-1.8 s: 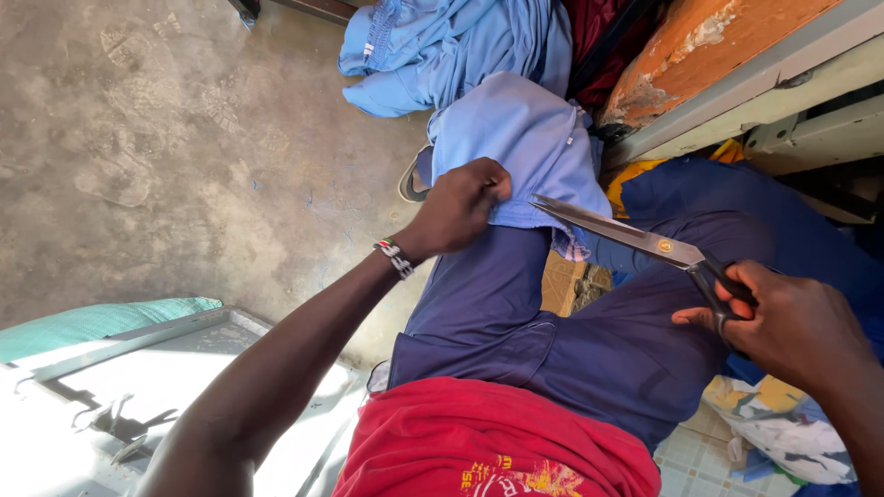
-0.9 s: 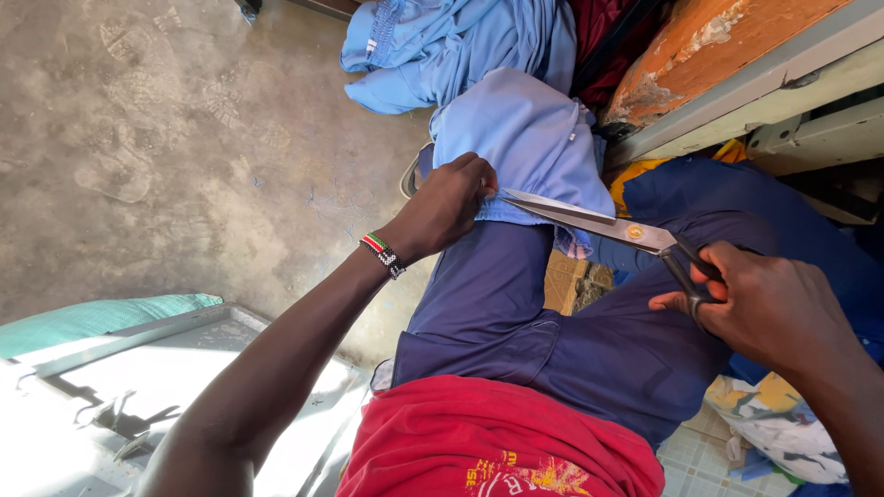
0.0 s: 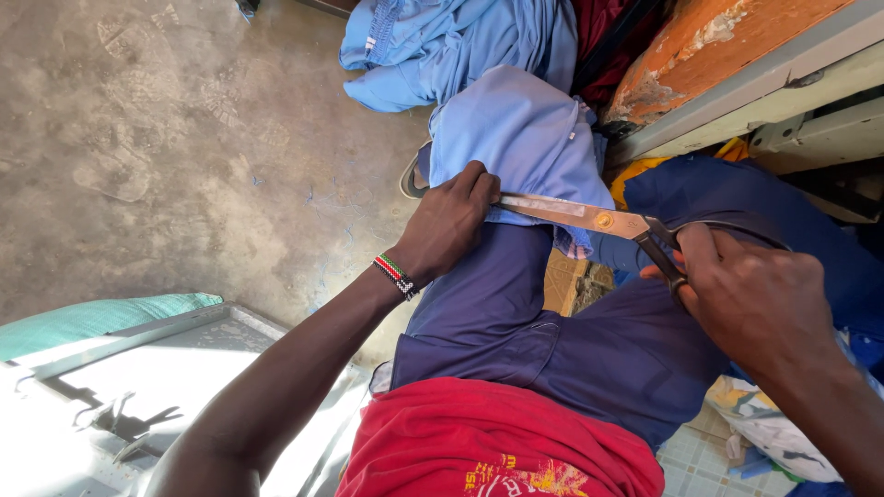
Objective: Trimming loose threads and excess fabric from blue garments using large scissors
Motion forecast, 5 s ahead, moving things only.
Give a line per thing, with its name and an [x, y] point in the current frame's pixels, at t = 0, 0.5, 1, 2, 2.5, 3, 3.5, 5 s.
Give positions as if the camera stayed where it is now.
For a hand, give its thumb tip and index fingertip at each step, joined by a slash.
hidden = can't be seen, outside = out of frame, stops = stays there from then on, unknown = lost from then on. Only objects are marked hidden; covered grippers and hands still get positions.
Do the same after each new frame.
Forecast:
large black-handled scissors: [608, 221] [674, 213] [650, 227] [659, 242] [654, 246] [644, 239] [643, 239] [631, 234]
left hand: [482, 205]/[490, 190] [452, 199]/[429, 203] [522, 189]/[513, 188] [513, 202]/[519, 191] [513, 197]/[520, 196] [492, 197]/[523, 177] [506, 187]/[508, 187] [490, 209]/[516, 198]
right hand: [659, 262]/[708, 250] [674, 298]/[740, 288] [656, 303]/[712, 300] [669, 324]/[723, 310] [677, 331]/[730, 310] [668, 322]/[720, 293] [664, 323]/[718, 296] [676, 292]/[727, 279]

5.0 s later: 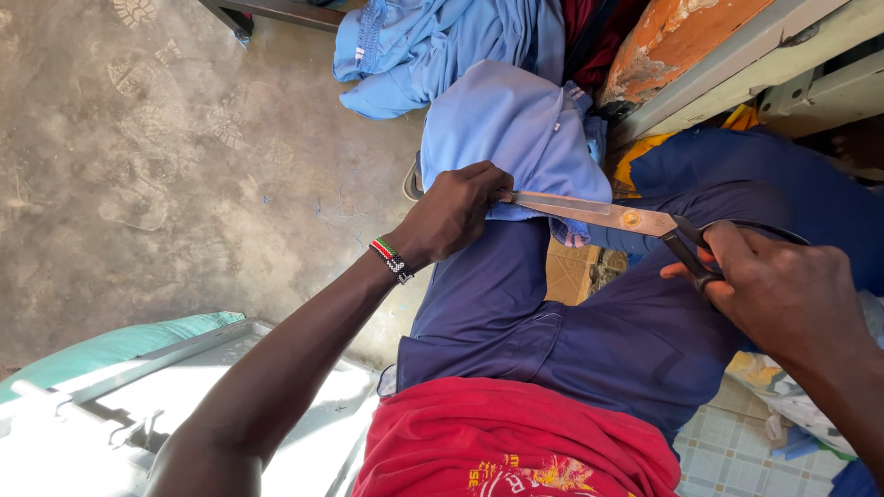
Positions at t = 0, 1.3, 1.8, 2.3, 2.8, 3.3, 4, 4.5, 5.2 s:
large black-handled scissors: [630, 218] [599, 199] [590, 202] [603, 185] [584, 195] [607, 199] [621, 208] [603, 218] [591, 219]
light blue garment with elastic hem: [511, 135] [436, 131] [441, 132] [447, 136] [442, 134] [417, 140] [438, 134] stops
left hand: [482, 205]/[507, 191] [423, 195]/[430, 186] [434, 204]/[436, 194] [404, 201]/[413, 175] [482, 201]/[477, 197] [455, 194]/[458, 191] [458, 209]/[474, 193] [451, 178]/[457, 177] [452, 176]/[461, 174]
right hand: [680, 273]/[731, 255] [635, 266]/[680, 238] [638, 239]/[684, 220] [628, 254]/[668, 228] [595, 257]/[631, 244] [621, 265]/[656, 241] [685, 261]/[713, 231] [635, 297]/[679, 267] [628, 294]/[673, 260]

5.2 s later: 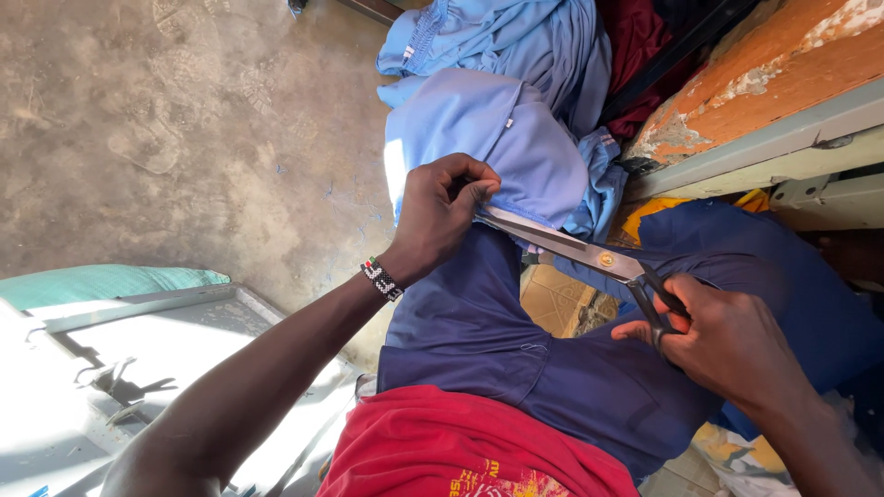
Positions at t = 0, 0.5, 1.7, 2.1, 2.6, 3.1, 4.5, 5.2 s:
large black-handled scissors: [606, 260] [629, 258] [634, 259] [634, 263] [625, 252] [624, 248] [553, 178] [619, 236]
light blue garment with elastic hem: [486, 141] [489, 138] [479, 136] [482, 142] [487, 144] [491, 145] [462, 128] [467, 139]
left hand: [486, 187]/[495, 187] [479, 173]/[483, 175] [480, 205]/[493, 203] [491, 201]/[493, 193] [500, 210]/[496, 198] [499, 211]/[499, 200] [495, 208]/[501, 187] [392, 133]/[391, 154]
right hand: [626, 340]/[677, 317] [631, 340]/[685, 323] [633, 340]/[682, 326] [644, 333]/[700, 324] [663, 290]/[715, 298] [675, 281]/[718, 289] [549, 251]/[584, 242] [629, 313]/[672, 289]

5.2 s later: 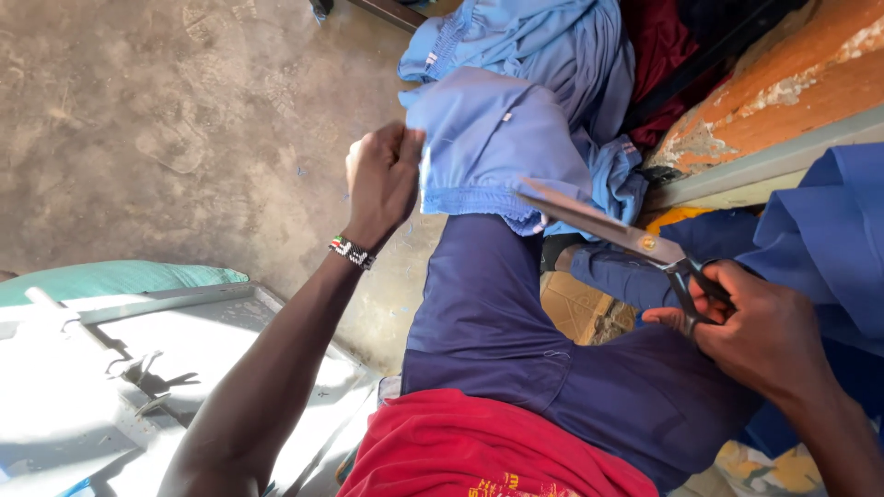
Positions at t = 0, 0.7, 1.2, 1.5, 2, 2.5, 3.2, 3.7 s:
large black-handled scissors: [646, 244] [612, 160] [585, 156] [591, 166] [640, 199] [594, 93] outside [855, 97]
light blue garment with elastic hem: [495, 145] [501, 148] [504, 153] [517, 155] [535, 209] [518, 202] [720, 298] [561, 149]
left hand: [421, 139]/[419, 159] [427, 224]/[454, 163] [453, 226]/[471, 181] [473, 204]/[484, 191] [506, 333]/[492, 316] [496, 105]/[490, 116] [637, 362]/[688, 255] [507, 122]/[513, 136]
right hand: [656, 323]/[701, 300] [590, 242]/[616, 222] [577, 222]/[597, 229] [591, 232]/[603, 237] [625, 292]/[642, 284] [565, 171]/[576, 173] [830, 270]/[863, 258] [726, 221]/[782, 221]

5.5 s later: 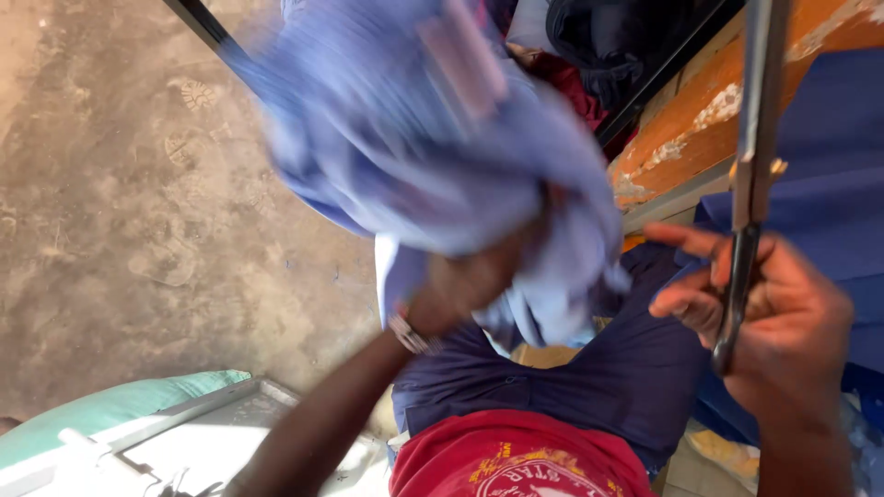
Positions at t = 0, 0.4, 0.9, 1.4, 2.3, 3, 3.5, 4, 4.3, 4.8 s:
large black-handled scissors: [753, 177] [702, 275] [599, 317] [540, 261] [605, 284] [611, 270] [623, 275] [621, 239] [610, 217] [603, 181]
light blue garment with elastic hem: [442, 145] [554, 5] [507, 24] stops
left hand: [508, 225]/[537, 194] [471, 62]/[474, 21] [419, 70]/[424, 69] [520, 176]/[508, 158] [513, 121]/[515, 127] [518, 145]/[509, 129] [508, 132]/[514, 147] [503, 165]/[506, 166] [498, 170]/[496, 171] [496, 170]/[494, 172]
right hand: [670, 306]/[712, 283] [649, 370]/[683, 364] [606, 390]/[612, 394] [577, 304]/[553, 331] [610, 334]/[599, 349] [612, 317]/[610, 324] [620, 328]/[630, 341] [626, 308]/[655, 310] [621, 282]/[660, 283] [635, 242]/[678, 233]

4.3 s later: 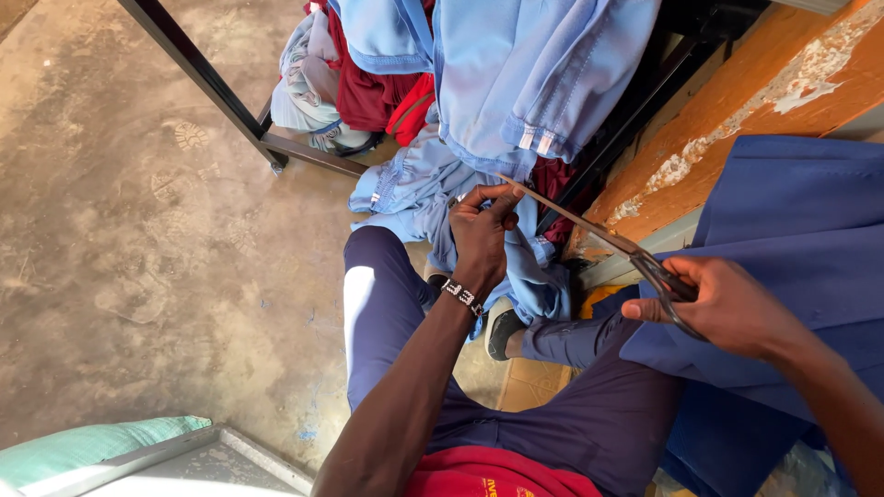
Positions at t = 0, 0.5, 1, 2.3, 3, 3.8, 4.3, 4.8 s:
large black-handled scissors: [623, 246] [618, 210] [618, 208] [376, 193] [535, 244] [600, 231] [616, 244] [589, 245]
light blue garment with striped elastic band: [528, 273] [528, 273] [528, 273] [470, 271] [451, 272] [515, 319] [522, 316] [513, 321]
left hand: [517, 192]/[514, 193] [514, 193]/[512, 194] [519, 192]/[514, 196] [469, 289]/[436, 264] [446, 204]/[462, 209] [483, 246]/[481, 241] [581, 367]/[581, 280] [512, 282]/[532, 268]
right hand: [631, 310]/[670, 315] [647, 272]/[690, 266] [648, 266]/[678, 261] [366, 295]/[391, 276] [505, 302]/[518, 300] [563, 308]/[593, 301] [568, 298]/[591, 304] [550, 316]/[586, 311]

